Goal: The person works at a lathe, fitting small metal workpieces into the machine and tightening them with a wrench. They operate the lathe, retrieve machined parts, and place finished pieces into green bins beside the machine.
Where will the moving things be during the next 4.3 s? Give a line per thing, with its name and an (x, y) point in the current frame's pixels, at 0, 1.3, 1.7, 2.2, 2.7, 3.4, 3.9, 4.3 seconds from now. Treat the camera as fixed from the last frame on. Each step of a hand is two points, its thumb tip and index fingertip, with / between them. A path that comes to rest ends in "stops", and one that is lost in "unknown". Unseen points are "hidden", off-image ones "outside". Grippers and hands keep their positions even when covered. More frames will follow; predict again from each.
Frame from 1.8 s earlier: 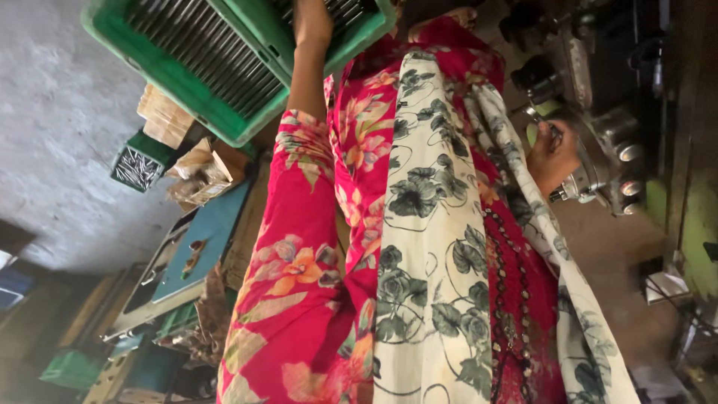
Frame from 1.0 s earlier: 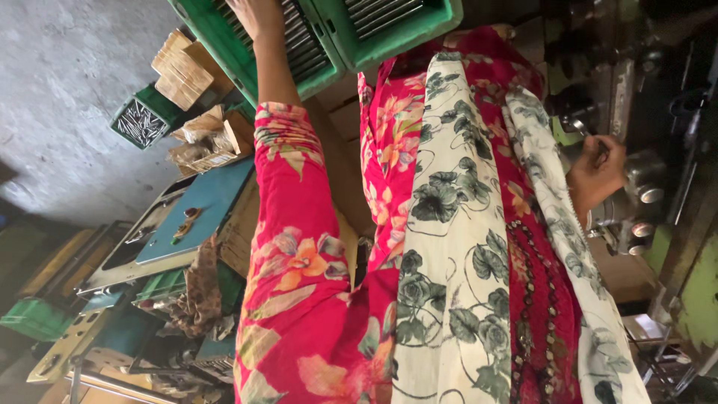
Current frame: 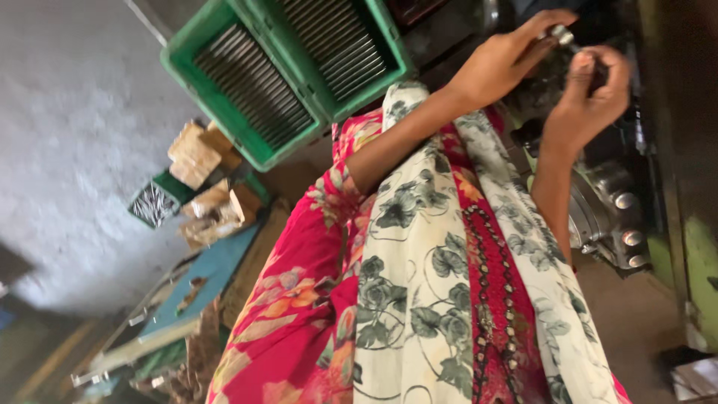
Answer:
small dark wrench: (595, 67) (537, 135) (545, 111) (556, 81) (568, 51) outside outside outside
metal clamp ring (lathe dog): (561, 35) (543, 112) (513, 64) (486, 19) (530, 14) outside outside outside
steel rod: (543, 39) (498, 91) (495, 91) (451, 58) (510, 27) outside outside outside
left hand: (551, 46)/(564, 15) (544, 128)/(581, 93) (506, 155)/(526, 142) (499, 30)/(496, 29) (547, 33)/(532, 45) outside outside outside
right hand: (585, 54)/(586, 54) (556, 117)/(529, 130) (475, 139)/(481, 158) (520, 60)/(528, 61) (559, 60)/(579, 56) outside outside outside

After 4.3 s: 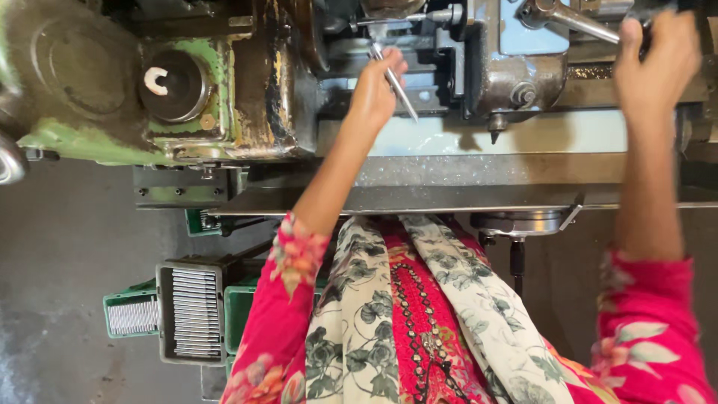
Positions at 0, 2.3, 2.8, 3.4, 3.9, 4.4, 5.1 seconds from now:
metal clamp ring (lathe dog): (375, 50) hidden hidden hidden hidden hidden (349, 23)
metal clamp ring (lathe dog): (355, 22) hidden hidden hidden hidden hidden (319, 50)
steel rod: (395, 83) hidden hidden (387, 34) (386, 36) (388, 30) (393, 19)
steel rod: (393, 19) hidden hidden hidden hidden (381, 50) (327, 92)
tailstock lever with black knob: (589, 25) (592, 37) (594, 56) (590, 50) (578, 47) (585, 39) (597, 26)
right hand: (613, 46)/(632, 50) (624, 64)/(636, 58) (608, 75)/(619, 70) (607, 70)/(615, 65) (600, 75)/(615, 72) unknown

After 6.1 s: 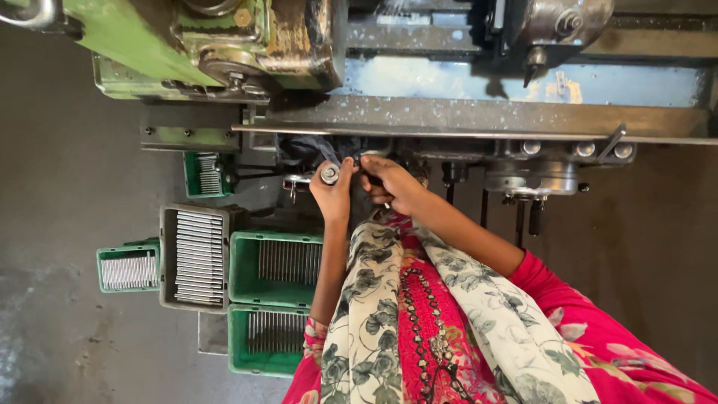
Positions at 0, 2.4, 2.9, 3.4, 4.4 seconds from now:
small dark wrench: (368, 174) (506, 187) (510, 177) (503, 182) (400, 179)
metal clamp ring (lathe dog): (330, 174) (480, 189) (487, 183) (482, 188) (367, 176)
left hand: (348, 160)/(343, 175) (315, 274)/(296, 267) unknown
right hand: (367, 159)/(363, 171) (494, 189)/(498, 185) (499, 181)/(504, 176) (494, 186)/(498, 180) (387, 180)/(394, 174)

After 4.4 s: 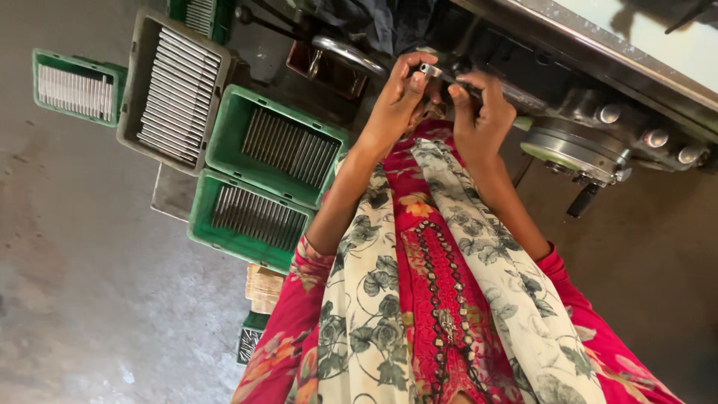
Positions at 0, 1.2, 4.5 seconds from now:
metal clamp ring (lathe dog): (430, 71) (453, 151) outside
steel rod: (424, 81) (398, 128) outside
left hand: (421, 76)/(432, 62) (453, 179)/(448, 147) outside
right hand: (454, 84)/(464, 81) (430, 159)/(434, 186) outside

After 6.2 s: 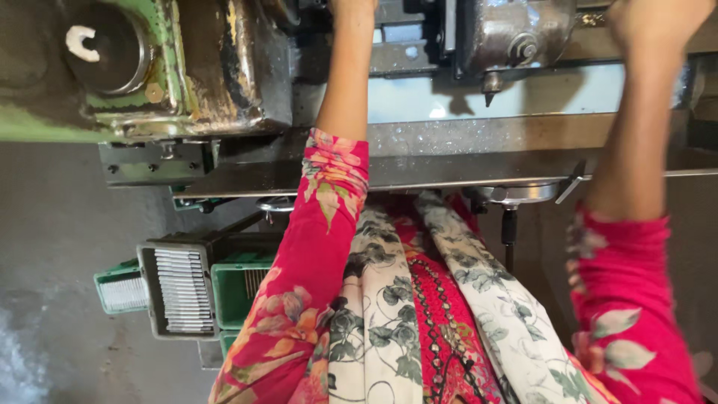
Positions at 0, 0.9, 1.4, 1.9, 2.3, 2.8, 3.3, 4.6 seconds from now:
small dark wrench: hidden hidden hidden (345, 186) (350, 199) (348, 205) (345, 213) (473, 201)
metal clamp ring (lathe dog): hidden hidden (139, 197) (290, 198) (312, 211) (321, 211) (319, 209) (449, 199)
steel rod: hidden hidden (182, 211) (294, 206) (312, 214) (288, 209) (324, 242) (285, 268)
right hand: (627, 10)/(635, 4) (682, 191)/(694, 191) (483, 147)/(489, 139) (347, 182)/(342, 186) (344, 186)/(343, 197) (339, 197)/(340, 211) (338, 208)/(339, 203) (462, 202)/(466, 198)

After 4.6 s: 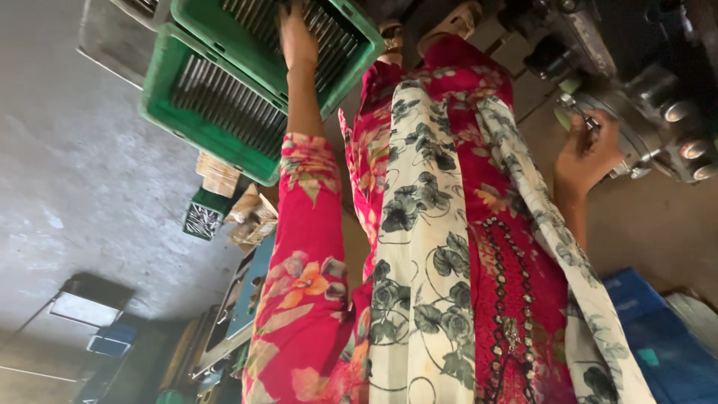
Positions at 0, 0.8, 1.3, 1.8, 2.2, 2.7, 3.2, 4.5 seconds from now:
small dark wrench: (590, 123) (593, 102) (591, 118) (572, 31) (566, 45) (561, 101) hidden hidden
metal clamp ring (lathe dog): (568, 101) (567, 85) (566, 105) (535, 9) (530, 13) (541, 80) (505, 155) outside
steel rod: hidden hidden hidden hidden (513, 28) (539, 83) (466, 102) outside
left hand: (307, 27)/outside (223, 82)/(196, 52) (208, 76)/(199, 65) outside (524, 13)/outside (543, 97)/(558, 44) (511, 165)/(491, 137) outside
right hand: (579, 116)/(586, 115) (582, 102)/(587, 100) (581, 120)/(584, 118) (553, 26)/(561, 24) (554, 36)/(561, 32) (577, 115)/(551, 98) (491, 133)/(503, 165) outside

